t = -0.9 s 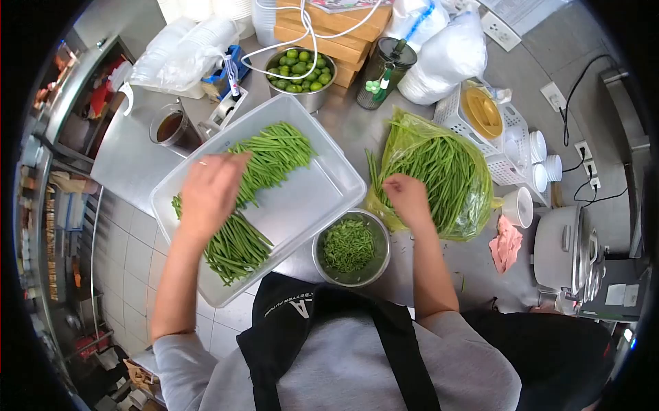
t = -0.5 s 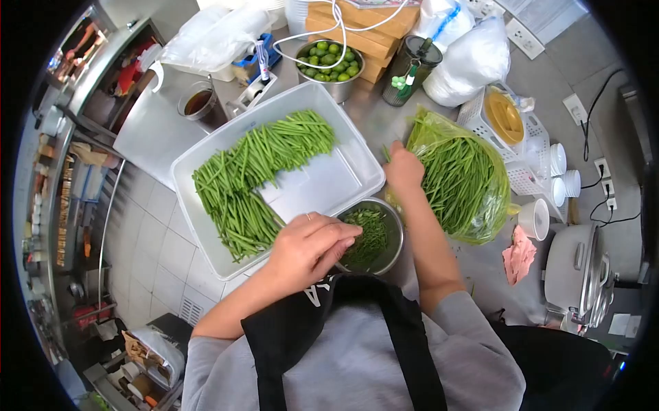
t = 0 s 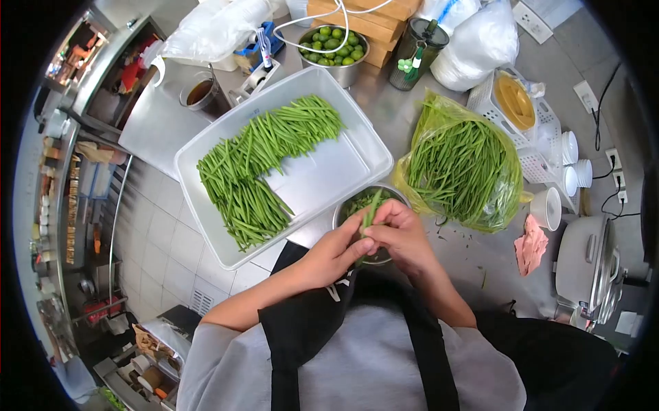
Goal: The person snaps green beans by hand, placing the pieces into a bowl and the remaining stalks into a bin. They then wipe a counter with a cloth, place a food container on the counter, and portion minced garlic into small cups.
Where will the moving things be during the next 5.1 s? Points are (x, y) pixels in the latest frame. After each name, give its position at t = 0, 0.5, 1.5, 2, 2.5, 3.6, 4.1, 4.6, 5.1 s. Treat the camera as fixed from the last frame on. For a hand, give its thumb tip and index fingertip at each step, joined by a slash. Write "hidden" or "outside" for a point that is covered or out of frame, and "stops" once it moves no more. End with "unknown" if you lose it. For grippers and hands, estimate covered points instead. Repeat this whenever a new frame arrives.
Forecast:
small bunch of green beans: (371, 213) (358, 216) (352, 229) (348, 229) (333, 194) (339, 209) (340, 227) (351, 247) (256, 178)
left hand: (368, 241)/(369, 205) (354, 232)/(362, 231) (348, 242)/(359, 238) (346, 240)/(354, 240) (337, 191)/(345, 182) (346, 212)/(347, 204) (356, 235)/(357, 226) (368, 251)/(367, 240) (271, 183)/(258, 155)
right hand: (368, 227)/(377, 221) (381, 231)/(371, 214) (379, 219)/(379, 208) (366, 232)/(361, 223) (377, 233)/(369, 224) (370, 239)/(365, 234) (367, 238)/(369, 229) (365, 246)/(363, 237) (379, 238)/(376, 224)

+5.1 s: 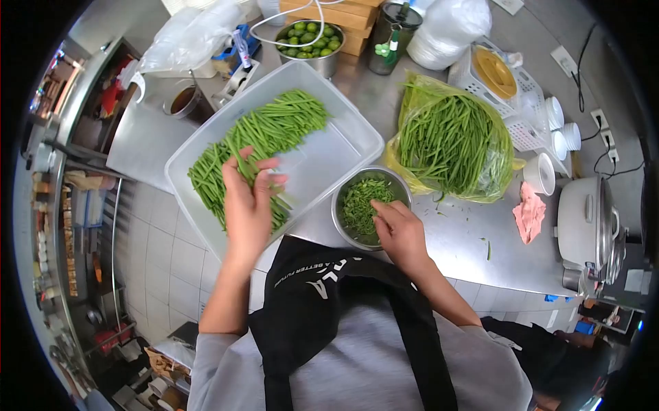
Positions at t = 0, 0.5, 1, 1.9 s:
clear plastic bin of trimmed beans: (273, 157) (270, 163) (272, 161) (321, 156)
steel bowl of bean trimmings: (371, 208) (376, 210) (418, 228) (432, 224)
left hand: (265, 175)/(249, 149) (186, 163)/(170, 151) (174, 187)/(165, 168) (332, 192)/(343, 176)
right hand: (380, 219)/(375, 205) (409, 221)/(419, 204) (439, 252)/(447, 241) (473, 238)/(483, 228)

